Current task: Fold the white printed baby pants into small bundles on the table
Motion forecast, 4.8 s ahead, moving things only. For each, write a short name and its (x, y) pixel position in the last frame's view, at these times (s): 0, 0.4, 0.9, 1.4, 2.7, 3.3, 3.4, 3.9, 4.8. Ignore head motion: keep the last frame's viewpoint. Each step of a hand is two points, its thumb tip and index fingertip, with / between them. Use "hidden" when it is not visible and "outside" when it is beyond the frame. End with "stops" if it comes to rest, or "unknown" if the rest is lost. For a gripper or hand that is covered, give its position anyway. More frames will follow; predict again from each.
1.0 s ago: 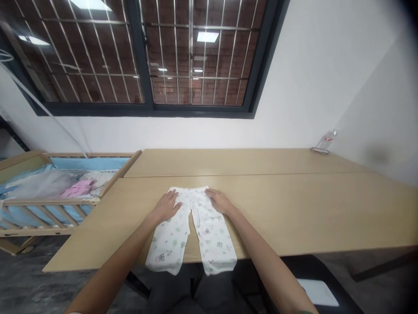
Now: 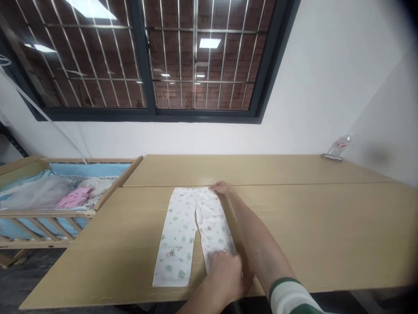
white printed baby pants: (195, 231) (196, 231) (187, 232) (178, 237) (178, 235) (178, 230) (177, 229) (177, 236) (185, 233)
left hand: (254, 273)/(239, 272) (244, 270)/(238, 276) (215, 259)/(212, 282) (164, 268)/(154, 290) (170, 288)/(171, 279) (163, 308)/(168, 290) (163, 309)/(167, 291) (165, 301)/(170, 283) (174, 293)/(182, 280)
right hand: (209, 188)/(214, 190) (210, 190)/(214, 190) (201, 181)/(204, 180) (176, 186)/(176, 184) (189, 198)/(187, 199) (151, 285)/(136, 267) (153, 299)/(139, 277) (173, 206)/(171, 196) (190, 258)/(187, 254)

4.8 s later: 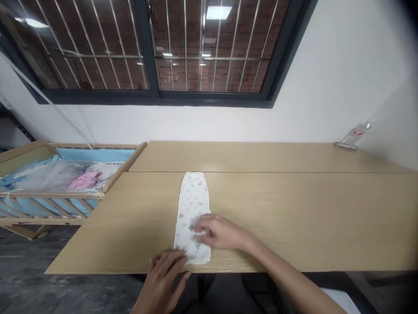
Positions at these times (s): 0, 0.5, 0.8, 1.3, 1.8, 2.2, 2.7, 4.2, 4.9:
white printed baby pants: (193, 216) (198, 235) (199, 215) (197, 205) (197, 204) (196, 206) (197, 206) (196, 191) (196, 191)
left hand: (183, 269)/(190, 258) (181, 286)/(193, 283) (186, 230)/(188, 223) (190, 184)/(191, 180) (206, 243)/(199, 227) (206, 242)/(199, 222) (186, 224)/(191, 219) (189, 188)/(188, 180) (196, 201)/(189, 184)
right hand: (197, 239)/(195, 235) (215, 285)/(202, 290) (217, 225)/(205, 214) (205, 185)/(203, 178) (182, 230)/(171, 218) (188, 207)/(181, 196) (198, 190)/(193, 188) (205, 185)/(207, 176) (197, 198)/(203, 182)

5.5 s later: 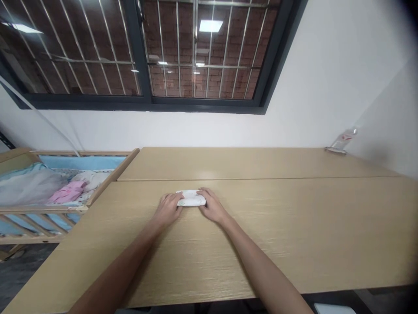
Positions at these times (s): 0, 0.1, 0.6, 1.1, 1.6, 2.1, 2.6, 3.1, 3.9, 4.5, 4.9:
white printed baby pants: (191, 199) (191, 198) (194, 206) (191, 204) (190, 203) (194, 206) (194, 206) (194, 206) (188, 218) (161, 269) outside
left hand: (180, 204)/(185, 197) (180, 202)/(183, 199) (187, 211)/(184, 206) (197, 221)/(198, 215) (201, 229)/(203, 229) (190, 211)/(188, 215) (185, 207)/(180, 212) (186, 210)/(182, 213) (183, 218)/(181, 204) (157, 273)/(147, 255) outside/(115, 302)
right hand: (202, 203)/(196, 193) (200, 200)/(198, 196) (202, 195)/(208, 187) (195, 203)/(190, 192) (192, 210)/(185, 201) (199, 197)/(197, 185) (200, 197)/(198, 190) (200, 198)/(197, 191) (189, 212)/(193, 210) (167, 260)/(171, 249) outside/(141, 306)

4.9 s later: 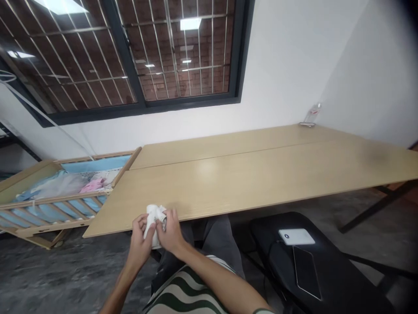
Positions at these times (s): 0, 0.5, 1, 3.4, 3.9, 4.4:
white printed baby pants: (155, 222) (118, 277) (129, 272) (115, 234) (174, 194) (189, 198)
left hand: (152, 223)/(146, 215) (112, 271)/(115, 262) (129, 284)/(128, 270) unknown
right hand: (159, 223)/(160, 216) (122, 276)/(129, 267) (128, 261)/(135, 253) (142, 207)/(137, 200) (197, 152)/(193, 153) (205, 167)/(202, 168)

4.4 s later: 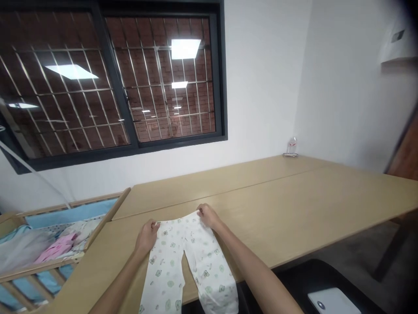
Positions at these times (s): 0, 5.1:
white printed baby pants: (184, 259) (167, 246)
left hand: (159, 223)/(158, 226) (179, 297)/(176, 273)
right hand: (200, 211)/(197, 212) (163, 213)/(159, 208)

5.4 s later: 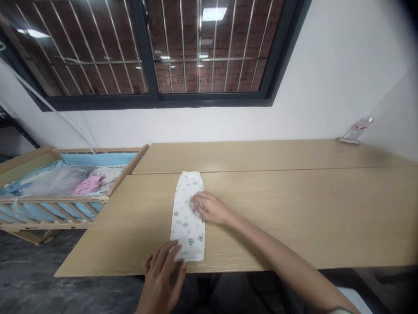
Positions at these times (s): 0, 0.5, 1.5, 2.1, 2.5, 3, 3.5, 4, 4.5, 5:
white printed baby pants: (188, 216) (195, 227) (201, 202) (199, 195) (199, 199) (200, 197) (200, 192) stops
left hand: (178, 260)/(183, 246) (175, 279)/(192, 275) (194, 195)/(194, 189) (217, 225)/(206, 216) (214, 225)/(207, 207) (190, 216)/(192, 213) (193, 200)/(192, 196) (191, 194)/(188, 198) (194, 192)/(190, 182) (206, 203)/(199, 186)
right hand: (195, 204)/(189, 202) (211, 277)/(200, 273) (204, 184)/(206, 182) (189, 206)/(180, 200) (193, 188)/(188, 180) (203, 193)/(201, 194) (208, 196)/(204, 195) (210, 187)/(212, 183) (208, 186)/(207, 179) (198, 198)/(195, 185)

